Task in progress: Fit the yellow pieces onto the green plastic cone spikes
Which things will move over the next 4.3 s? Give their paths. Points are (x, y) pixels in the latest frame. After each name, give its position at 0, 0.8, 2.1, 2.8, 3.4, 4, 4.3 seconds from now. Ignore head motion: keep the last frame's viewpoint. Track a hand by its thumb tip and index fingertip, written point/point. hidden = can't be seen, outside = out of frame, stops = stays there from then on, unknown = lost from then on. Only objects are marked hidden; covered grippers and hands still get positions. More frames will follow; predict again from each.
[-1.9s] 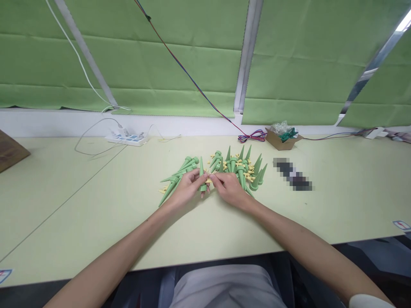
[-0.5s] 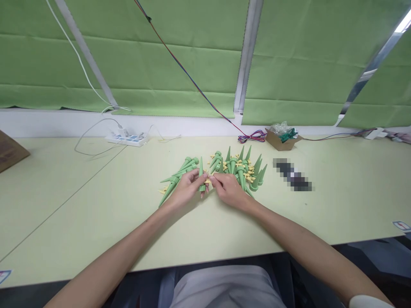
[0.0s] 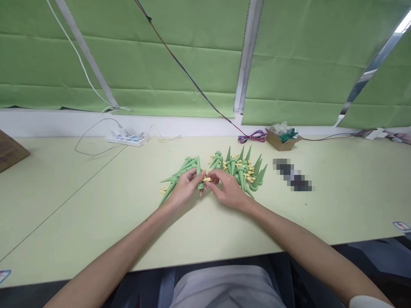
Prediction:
small yellow plastic piece: (207, 180) (207, 182) (208, 182) (206, 184) (204, 187) stops
right hand: (208, 183)/(207, 182) (210, 178)/(214, 190) (208, 182)/(211, 188) (205, 186)/(214, 191) (199, 192)/(209, 196) stops

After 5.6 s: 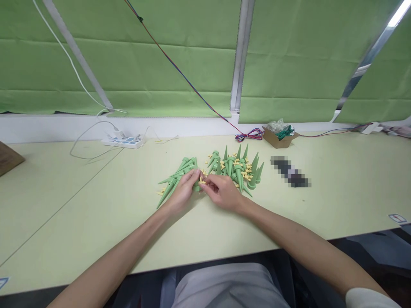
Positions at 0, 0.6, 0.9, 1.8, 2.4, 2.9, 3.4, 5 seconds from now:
green plastic cone spike: (196, 176) (197, 175) (197, 175) (196, 176) (206, 187) (206, 192) (207, 194) (221, 180)
small yellow plastic piece: (202, 182) (203, 182) hidden hidden (205, 193) (207, 196) (208, 198) hidden
left hand: (202, 169)/(203, 181) (206, 172)/(198, 183) (206, 172)/(197, 183) (204, 170)/(199, 183) (209, 175)/(213, 188) (212, 177)/(215, 197) (216, 179)/(216, 199) (210, 194)/(219, 183)
right hand: (202, 185)/(208, 191) (204, 186)/(209, 192) (204, 185)/(208, 193) (203, 183)/(209, 194) (211, 170)/(210, 177) (212, 171)/(217, 183) (211, 171)/(215, 183) (193, 200)/(198, 207)

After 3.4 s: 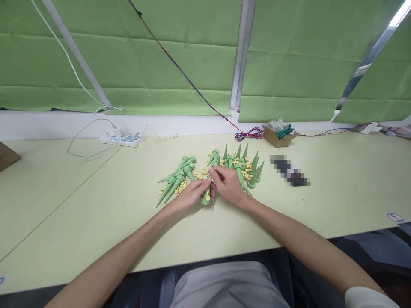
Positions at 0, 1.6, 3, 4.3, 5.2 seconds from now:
green plastic cone spike: (207, 192) (220, 179) stops
left hand: (216, 178)/(216, 198) (210, 193)/(219, 182) (198, 175)/(199, 178) (187, 180)/(176, 181) (169, 163)/(163, 172)
right hand: (211, 170)/(215, 182) (193, 199)/(197, 206) (189, 203)/(200, 210) (190, 204)/(202, 211) (192, 203)/(205, 211)

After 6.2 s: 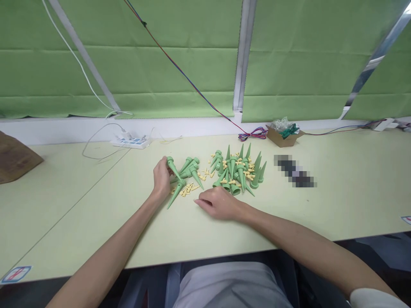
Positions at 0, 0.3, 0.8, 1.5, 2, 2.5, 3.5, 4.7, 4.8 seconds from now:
green plastic cone spike: (179, 172) (184, 174) (189, 179) (186, 179) (187, 179) (187, 180) (202, 194) (200, 193) (203, 192)
right hand: (197, 201)/(209, 209) (202, 189)/(208, 197) (207, 184)/(209, 191) (199, 200)/(195, 197) (205, 196)/(194, 197) (200, 200)/(198, 202) (220, 176)/(209, 171) (214, 177)/(210, 175) (214, 177)/(210, 175)

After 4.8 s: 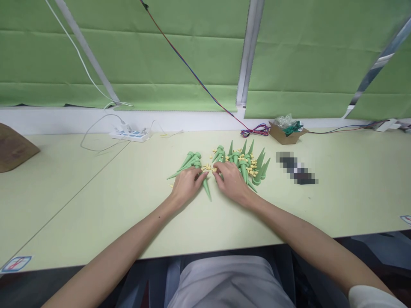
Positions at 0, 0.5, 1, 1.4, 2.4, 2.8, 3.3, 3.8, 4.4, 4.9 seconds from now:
left hand: (206, 172)/(201, 182) (205, 171)/(202, 177) (210, 176)/(210, 176) (208, 174)/(209, 179) (207, 174)/(208, 178) (207, 175)/(209, 179) (200, 166)/(200, 173) (196, 166)/(197, 170) (203, 173)/(200, 178) (204, 174)/(198, 181)

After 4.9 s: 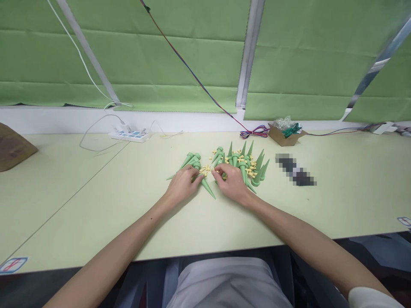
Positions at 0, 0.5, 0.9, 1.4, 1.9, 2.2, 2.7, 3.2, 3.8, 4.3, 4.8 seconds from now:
left hand: (203, 175)/(197, 182) (204, 172)/(202, 176) (207, 171)/(203, 177) (208, 170)/(204, 180) (208, 170)/(204, 180) (209, 171)/(206, 180) (209, 172)/(206, 181) (208, 170)/(205, 180) (209, 171)/(206, 180) (210, 173)/(208, 179) (210, 174)/(208, 178)
right hand: (214, 171)/(214, 176) (214, 170)/(214, 176) (220, 164)/(219, 169) (219, 165)/(218, 170) (215, 169)/(215, 175) (213, 172)/(214, 178) (213, 173)/(213, 179) (212, 173)/(213, 179) (211, 174)/(214, 180) stops

